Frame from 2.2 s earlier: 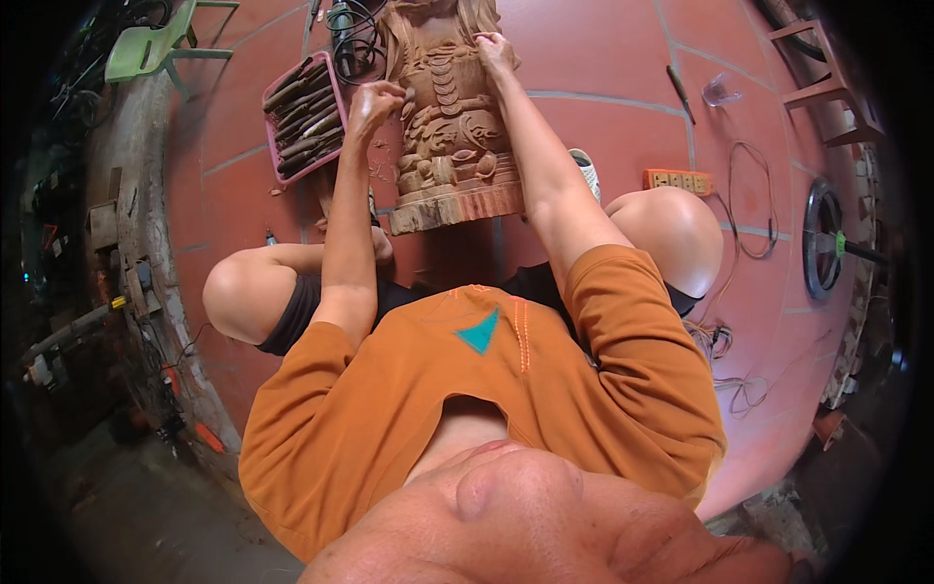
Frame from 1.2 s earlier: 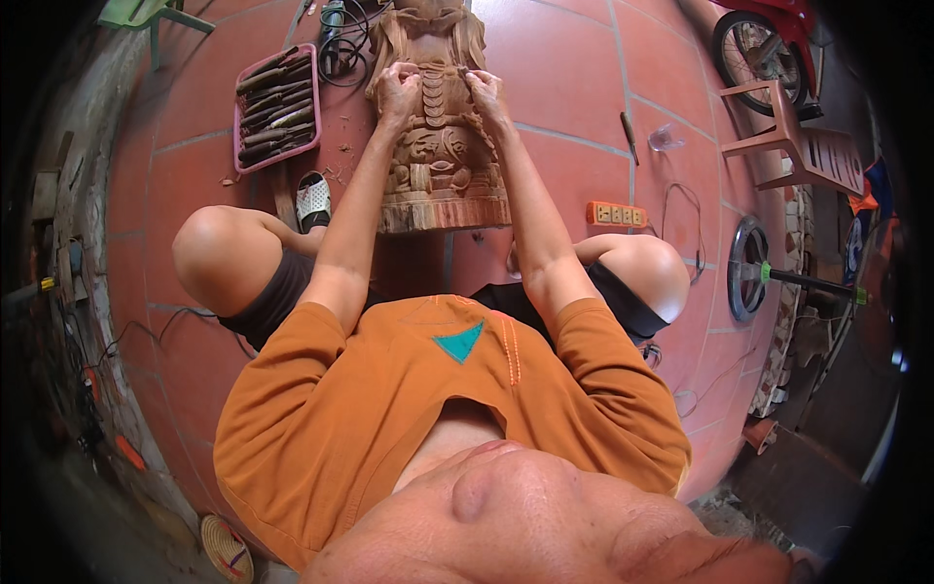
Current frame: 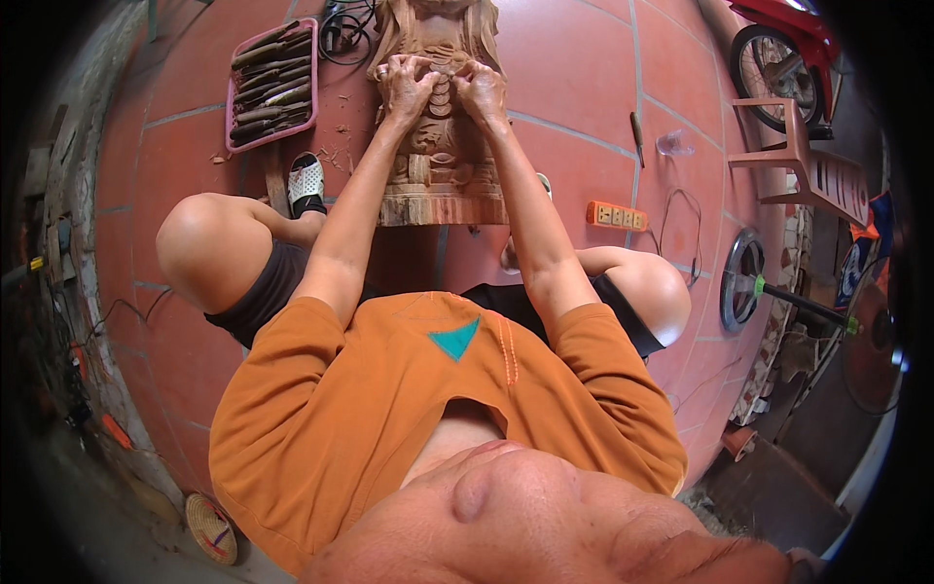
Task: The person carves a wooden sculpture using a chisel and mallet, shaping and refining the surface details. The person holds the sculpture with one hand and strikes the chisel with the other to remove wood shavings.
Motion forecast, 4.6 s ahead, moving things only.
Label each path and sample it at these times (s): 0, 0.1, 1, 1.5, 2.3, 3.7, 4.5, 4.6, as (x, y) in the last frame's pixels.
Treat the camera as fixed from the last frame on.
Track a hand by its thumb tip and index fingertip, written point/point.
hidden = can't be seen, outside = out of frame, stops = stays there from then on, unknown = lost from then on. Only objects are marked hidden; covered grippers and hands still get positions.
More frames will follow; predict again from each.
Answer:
right hand: (455, 77)/(460, 73) (455, 85)/(459, 81) (458, 96)/(463, 93) (457, 67)/(461, 66) (462, 69)/(472, 66) (459, 66)/(467, 63) (463, 74)/(470, 74) (461, 75)/(468, 75)

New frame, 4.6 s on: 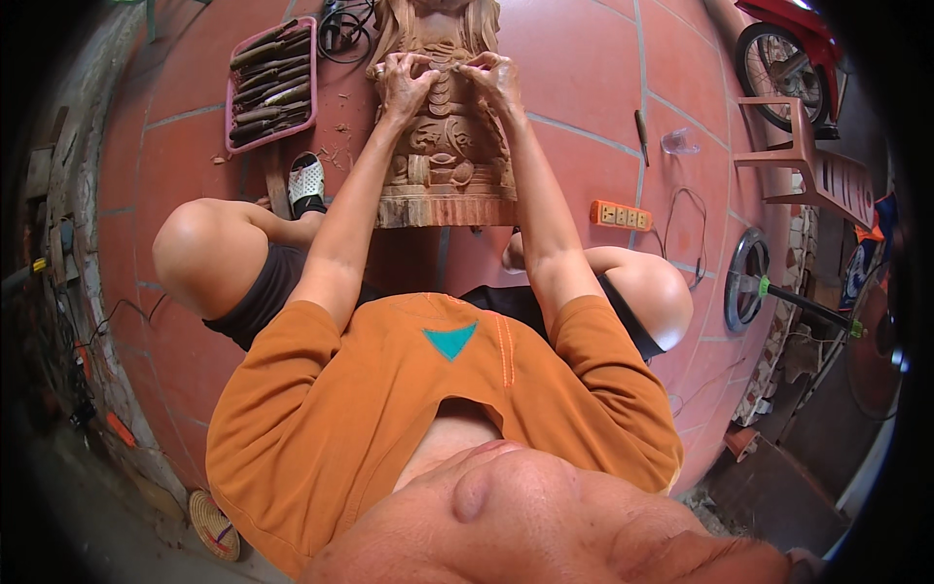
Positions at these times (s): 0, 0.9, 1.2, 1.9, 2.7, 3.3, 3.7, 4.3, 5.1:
wooden-handled carving chisel: hidden hidden hidden hidden (498, 106) (522, 76) (502, 85) (512, 74) (507, 87)
right hand: (461, 69)/(468, 69) (462, 88)/(469, 86) (471, 68)/(479, 69) (455, 83)/(460, 78) (495, 94)/(489, 74) (500, 70)/(496, 68) (478, 80)/(478, 77) (488, 73)/(488, 70) (485, 88)/(484, 86)

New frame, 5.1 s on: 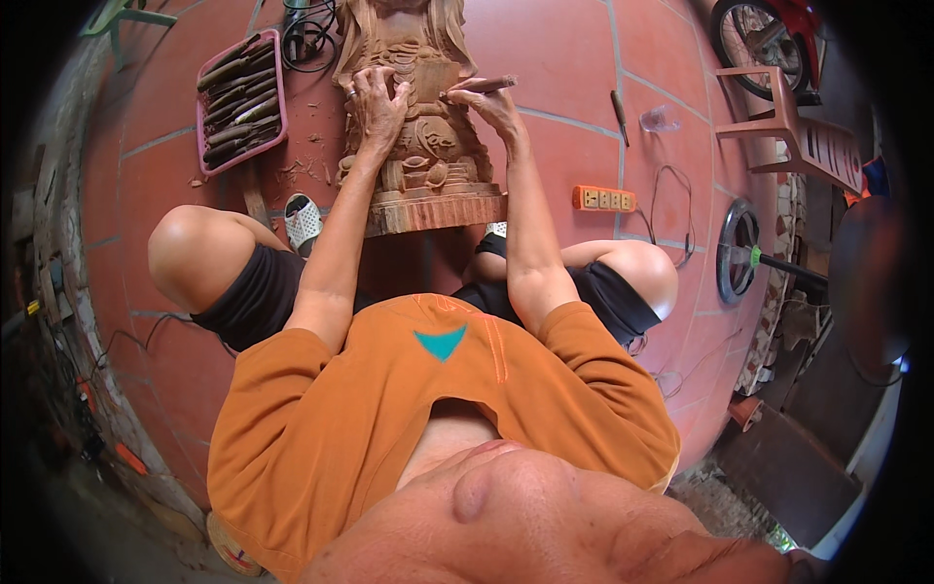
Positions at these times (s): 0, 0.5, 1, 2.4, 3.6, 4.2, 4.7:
wooden-handled carving chisel: (479, 86) (487, 81) (487, 78) (475, 77) (443, 80) (435, 76) (437, 84)
right hand: (456, 89)/(454, 87) (462, 79)/(459, 76) (461, 75)/(459, 74) (446, 81)/(447, 79) (424, 92)/(430, 84) (422, 86)/(431, 84) (422, 95)/(431, 88)

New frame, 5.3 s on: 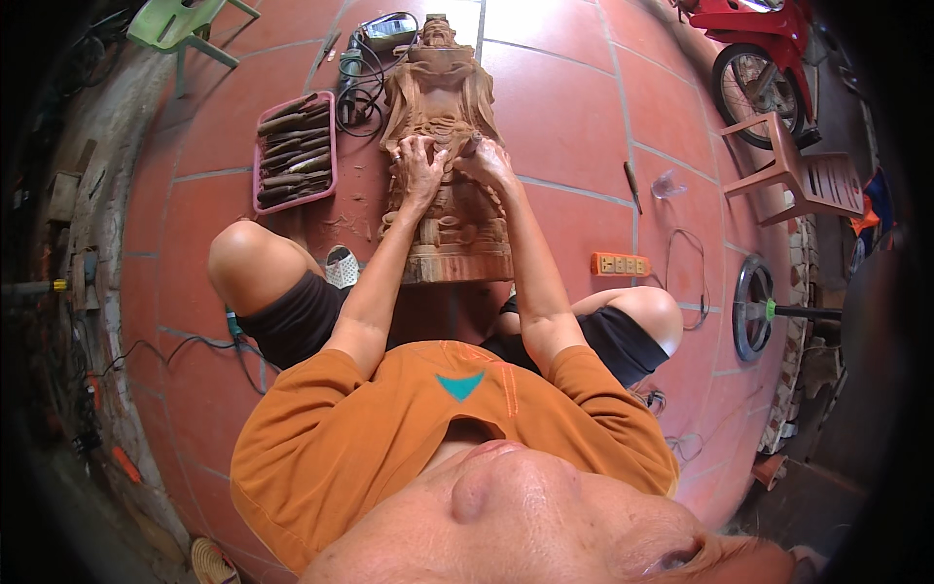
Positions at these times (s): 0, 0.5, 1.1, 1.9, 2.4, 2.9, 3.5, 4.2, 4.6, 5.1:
wooden-handled carving chisel: (467, 147) (482, 152) (481, 148) (491, 140) (482, 133) (492, 129) (488, 140) stops
right hand: (460, 159)/(467, 156) (464, 161)/(468, 157) (464, 157)/(467, 157) (468, 143)/(467, 147) (464, 134)/(465, 138) (472, 127)/(471, 131) (466, 141)/(467, 146) stops

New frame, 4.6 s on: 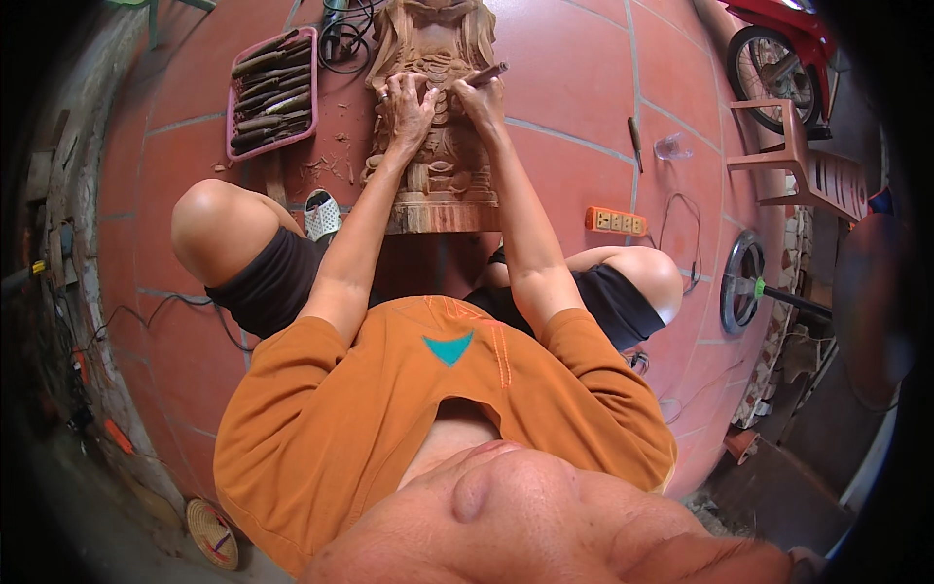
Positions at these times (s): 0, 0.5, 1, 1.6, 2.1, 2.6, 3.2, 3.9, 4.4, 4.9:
wooden-handled carving chisel: (479, 77) (477, 76) (474, 79) (475, 84) (481, 89) (480, 88) (483, 89) (513, 82) (516, 86) (485, 90)
right hand: (456, 78)/(458, 85) (452, 78)/(456, 82) (456, 85)/(458, 90) (451, 95)/(456, 97) (459, 98)/(461, 100) (459, 99)/(466, 99) (464, 100)/(469, 98) (492, 86)/(490, 85) (490, 82)/(488, 82) (461, 96)/(464, 94)

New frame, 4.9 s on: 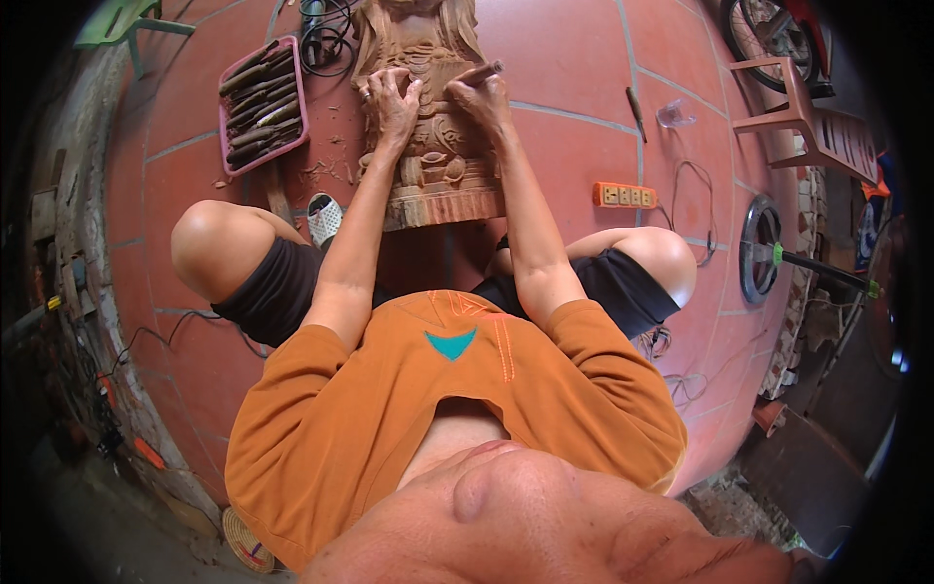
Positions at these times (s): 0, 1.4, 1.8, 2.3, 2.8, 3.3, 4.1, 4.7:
wooden-handled carving chisel: (476, 76) (469, 73) (469, 71) (472, 55) (467, 41) (460, 40) (491, 57) (501, 70)
right hand: (452, 85)/(454, 83) (446, 86)/(449, 84) (448, 79)/(451, 78) (452, 62)/(456, 66) (447, 50)/(453, 56) (442, 54)/(448, 59) (467, 61)/(468, 68) (472, 73)/(472, 76)

